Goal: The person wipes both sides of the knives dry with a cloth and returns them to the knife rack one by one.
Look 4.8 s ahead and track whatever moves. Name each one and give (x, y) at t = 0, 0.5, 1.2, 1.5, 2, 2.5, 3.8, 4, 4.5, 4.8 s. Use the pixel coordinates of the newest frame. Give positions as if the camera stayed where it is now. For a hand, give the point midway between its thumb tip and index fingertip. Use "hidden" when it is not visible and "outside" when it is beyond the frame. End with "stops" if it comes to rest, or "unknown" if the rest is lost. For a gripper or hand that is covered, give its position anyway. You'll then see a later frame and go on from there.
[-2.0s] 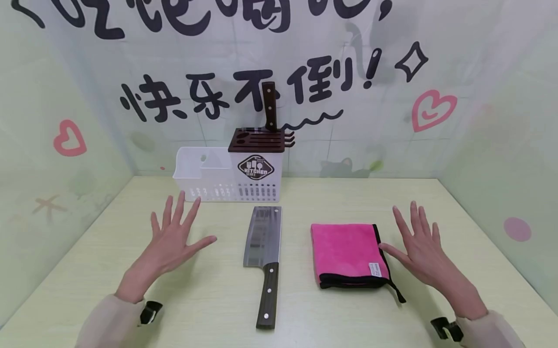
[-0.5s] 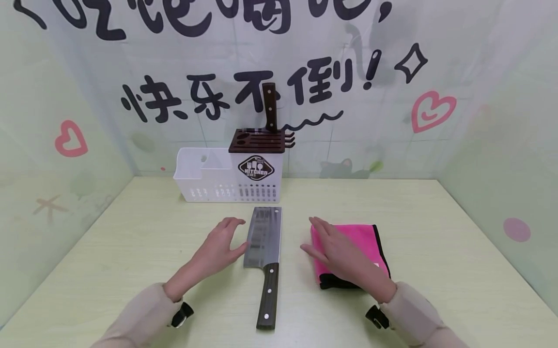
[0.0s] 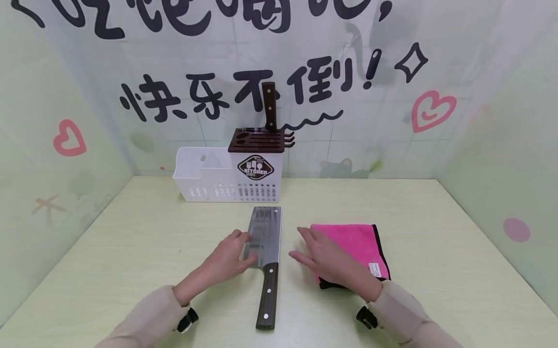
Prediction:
left hand: (248, 249) (255, 263) (256, 279) (258, 280) (260, 284) (262, 285) (262, 282) (264, 281) (270, 275) (272, 275)
right hand: (287, 239) (278, 249) (271, 268) (270, 269) (269, 269) (268, 271) (266, 266) stops

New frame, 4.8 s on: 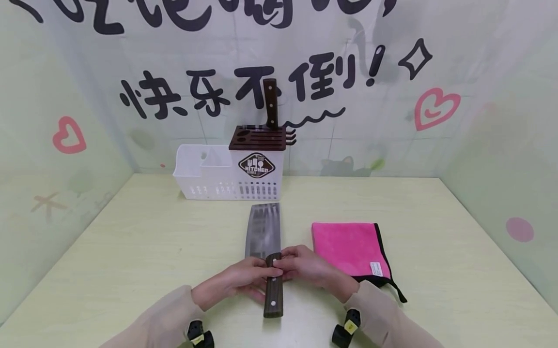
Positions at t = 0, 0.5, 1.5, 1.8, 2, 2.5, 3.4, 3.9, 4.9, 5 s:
steel cleaver with dark wooden handle: (265, 243) (268, 243) (275, 240) (277, 237) (279, 235) (281, 233) (288, 229) (290, 225) stops
left hand: (272, 273) (276, 273) (283, 274) (284, 271) (286, 271) (287, 273) (287, 266) (288, 255) (282, 253) (281, 254)
right hand: (265, 263) (268, 264) (276, 265) (277, 264) (276, 263) (280, 253) (287, 240) stops

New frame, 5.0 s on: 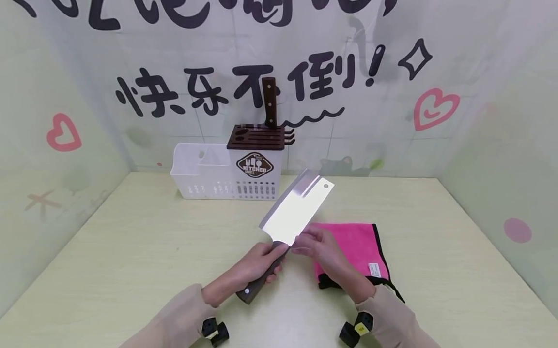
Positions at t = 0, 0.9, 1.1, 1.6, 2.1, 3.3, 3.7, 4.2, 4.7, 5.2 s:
steel cleaver with dark wooden handle: (286, 223) (276, 226) (275, 225) (273, 225) (273, 225) (277, 225) (276, 223) (275, 221) (275, 219) (280, 218)
pink cloth with black trim: (350, 253) (350, 253) (350, 253) (350, 253) (348, 253) (347, 245) (346, 245) (346, 239) (348, 217) (343, 217)
left hand: (279, 255) (268, 256) (266, 255) (264, 254) (265, 255) (267, 254) (267, 252) (266, 250) (267, 249) (271, 248)
right hand: (285, 237) (302, 251) (307, 251) (317, 267) (324, 263) (324, 247) (326, 251) (331, 240) (338, 216) (318, 214)

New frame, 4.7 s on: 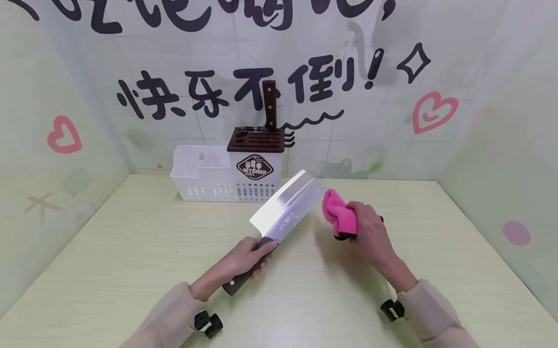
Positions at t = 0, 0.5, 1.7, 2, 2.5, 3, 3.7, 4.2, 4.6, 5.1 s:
steel cleaver with dark wooden handle: (276, 221) (280, 220) stops
pink cloth with black trim: (348, 219) (343, 219) (321, 227) (319, 227) (319, 227) (324, 223) (338, 214) (348, 208) (354, 205) (355, 206)
right hand: (338, 218) (318, 216) (287, 228) (282, 227) (281, 229) (287, 227) (302, 214) (314, 206) (319, 204) (319, 203)

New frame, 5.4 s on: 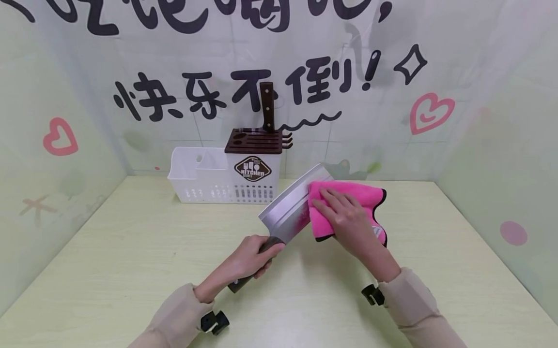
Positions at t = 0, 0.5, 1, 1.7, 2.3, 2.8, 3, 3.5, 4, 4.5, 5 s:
pink cloth with black trim: (347, 211) (334, 219) (323, 225) (317, 227) (319, 225) (330, 216) (335, 213) (343, 208) (348, 205) (350, 206) (341, 210)
right hand: (311, 207) (296, 219) (285, 230) (280, 233) (282, 230) (293, 220) (298, 215) (309, 206) (316, 203) (316, 203) (304, 210)

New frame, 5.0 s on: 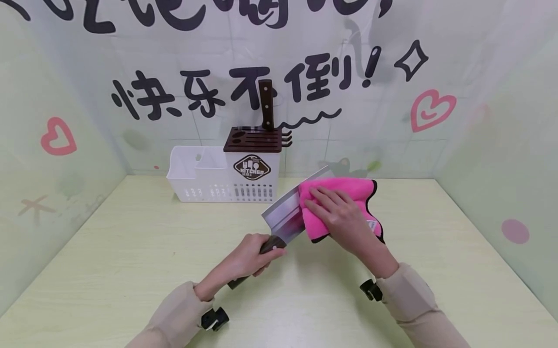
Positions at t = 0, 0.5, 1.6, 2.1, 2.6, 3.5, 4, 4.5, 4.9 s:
pink cloth with black trim: (341, 209) (332, 214) (315, 222) (315, 222) (316, 220) (330, 208) (340, 204) (348, 200) (347, 201)
right hand: (303, 208) (293, 215) (279, 227) (277, 227) (279, 226) (292, 211) (304, 202) (313, 196) (311, 198)

